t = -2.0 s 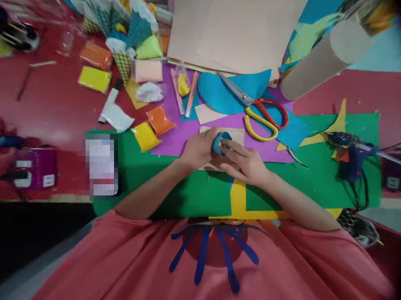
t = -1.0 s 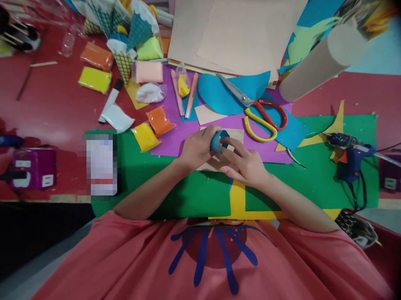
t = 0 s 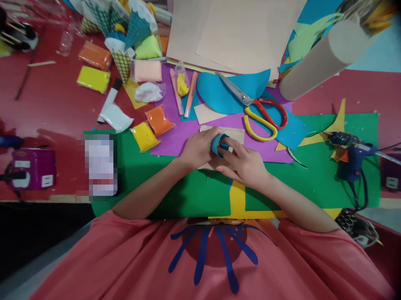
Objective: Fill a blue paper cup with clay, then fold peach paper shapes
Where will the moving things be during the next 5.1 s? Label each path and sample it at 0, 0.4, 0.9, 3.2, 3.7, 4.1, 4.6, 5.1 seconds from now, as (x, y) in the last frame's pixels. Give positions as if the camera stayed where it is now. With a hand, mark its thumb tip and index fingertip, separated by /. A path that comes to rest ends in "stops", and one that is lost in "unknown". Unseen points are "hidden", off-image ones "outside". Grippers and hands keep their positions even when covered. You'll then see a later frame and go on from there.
blue paper cone cup: (219, 145) (219, 145) (218, 146) hidden (220, 154) (226, 152) (225, 145) (226, 144)
peach tissue paper: (234, 136) (234, 136) (234, 136) (220, 142) (225, 144) (233, 146) (234, 138) (236, 136)
left hand: (217, 146)/(221, 137) (219, 146)/(221, 136) (221, 150)/(221, 140) (218, 147)/(222, 139) (218, 146)/(220, 138) (223, 154)/(226, 142) (225, 152)/(226, 133) (218, 150)/(227, 134)
right hand: (215, 170)/(215, 152) (220, 166)/(216, 156) (215, 172)/(216, 154) (216, 180)/(216, 146) (231, 147)/(228, 158) (229, 151)/(235, 159) (231, 143)/(233, 144) (229, 151)/(231, 154)

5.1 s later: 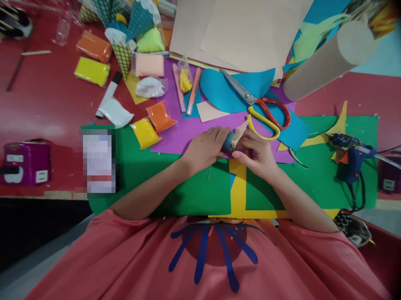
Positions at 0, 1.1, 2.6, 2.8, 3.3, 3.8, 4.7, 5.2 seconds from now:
blue paper cone cup: (228, 143) (224, 143) (225, 144) (226, 141) (230, 143) (231, 144) (221, 141) (219, 141)
peach tissue paper: (239, 135) (238, 133) (234, 138) (235, 134) (240, 140) (242, 142) (227, 139) (222, 139)
left hand: (219, 149)/(229, 133) (221, 147)/(229, 128) (218, 145)/(226, 134) (218, 145)/(227, 129) (223, 147)/(233, 131) (225, 142)/(233, 132) (224, 148)/(224, 133) (221, 144)/(222, 134)
right hand: (232, 150)/(233, 153) (231, 146)/(235, 153) (232, 149)/(233, 148) (236, 141)/(236, 155) (237, 148)/(242, 146) (228, 150)/(239, 146) (234, 153)/(225, 145) (230, 159)/(220, 147)

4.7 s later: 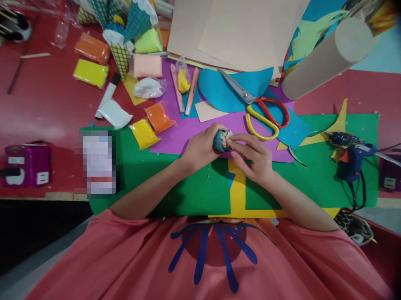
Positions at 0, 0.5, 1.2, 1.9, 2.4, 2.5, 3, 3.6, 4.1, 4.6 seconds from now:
blue paper cone cup: (220, 141) (218, 140) (217, 145) (221, 140) (225, 141) (226, 136) (231, 135) (230, 137) (230, 145) (222, 143)
peach tissue paper: (226, 139) (221, 139) (219, 144) (223, 139) (226, 141) (227, 136) hidden hidden (233, 143) (225, 141)
left hand: (223, 148)/(223, 133) (221, 144)/(221, 134) (231, 156)/(227, 137) (229, 154)/(228, 131) (229, 141)/(233, 131) (230, 137)/(233, 124) (225, 140)/(234, 127) (226, 142)/(234, 137) (228, 149)/(235, 132) (231, 150)/(228, 137)
right hand: (233, 153)/(223, 144) (229, 159)/(218, 147) (232, 163)/(221, 152) (231, 160)/(223, 147) (231, 141)/(234, 150) (234, 138)/(235, 147) (230, 141)/(229, 116) (230, 144)/(224, 123) (228, 142)/(231, 138) (237, 153)/(224, 147)

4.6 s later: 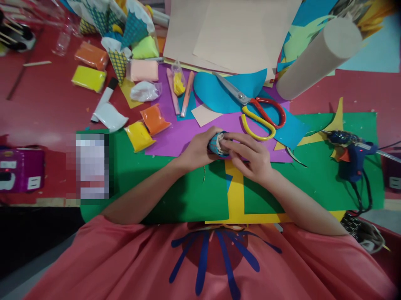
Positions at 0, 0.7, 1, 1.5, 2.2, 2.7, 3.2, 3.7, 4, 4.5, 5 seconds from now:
peach tissue paper: (221, 142) (215, 143) (212, 145) (215, 142) (217, 139) stops
left hand: (227, 151)/(224, 138) (222, 150)/(222, 137) (223, 150)/(224, 135) (223, 151)/(224, 130) (221, 154)/(221, 141) (216, 149)/(217, 136) (215, 145)/(215, 134) (215, 147)/(217, 135) (211, 148)/(215, 136) (211, 150)/(217, 136) (214, 146)/(215, 135)
right hand: (232, 152)/(219, 147) (222, 162)/(212, 152) (222, 161)/(211, 152) (224, 159)/(214, 148) (223, 160)/(212, 144) (222, 160)/(214, 146) (222, 158)/(215, 150) (221, 159)/(213, 145) (219, 163)/(209, 142) stops

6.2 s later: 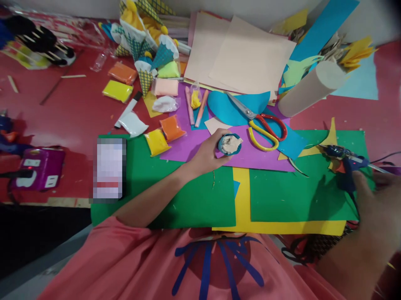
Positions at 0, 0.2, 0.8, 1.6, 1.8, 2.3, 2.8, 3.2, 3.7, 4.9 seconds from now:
blue paper cone cup: (229, 145) (231, 147) (229, 144) (229, 150) (229, 154) (231, 159) (232, 159) (236, 145) (231, 148) (229, 154)
peach tissue paper: (231, 145) (233, 147) (237, 146) (236, 150) (233, 153) (232, 157) (233, 158) (236, 148) hidden (230, 154)
left hand: (228, 154)/(230, 137) (229, 157)/(233, 139) (227, 155)/(231, 138) (230, 158)/(233, 142) (231, 160)/(234, 144) (234, 164)/(237, 153) (237, 162)/(243, 142) (235, 153)/(235, 134) (225, 151)/(231, 142) (231, 158)/(229, 149)

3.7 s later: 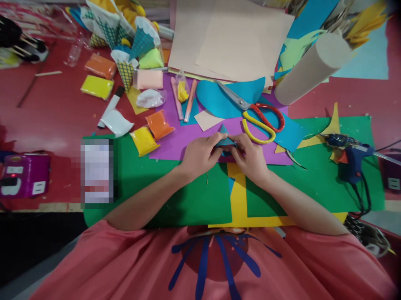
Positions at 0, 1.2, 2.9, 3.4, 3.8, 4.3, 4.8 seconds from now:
blue paper cone cup: (226, 143) (224, 150) (221, 148) (221, 142) (220, 139) (206, 131) (219, 143)
peach tissue paper: hidden (224, 150) (222, 149) (222, 142) (220, 139) (206, 131) (219, 143)
blue hot glue gun: (351, 154) (351, 154) (351, 154) (333, 153) (314, 151) (276, 147) (264, 165)
long yellow paper scrap: (315, 140) (315, 140) (315, 140) (315, 140) (282, 133) (253, 127) (248, 150)
left hand: (219, 147)/(225, 137) (225, 154)/(223, 144) (234, 159)/(225, 144) (224, 153)/(223, 134) (224, 150)/(220, 132) (220, 137)/(212, 124) (228, 160)/(231, 143)
right hand: (230, 147)/(225, 140) (223, 150)/(233, 143) unknown

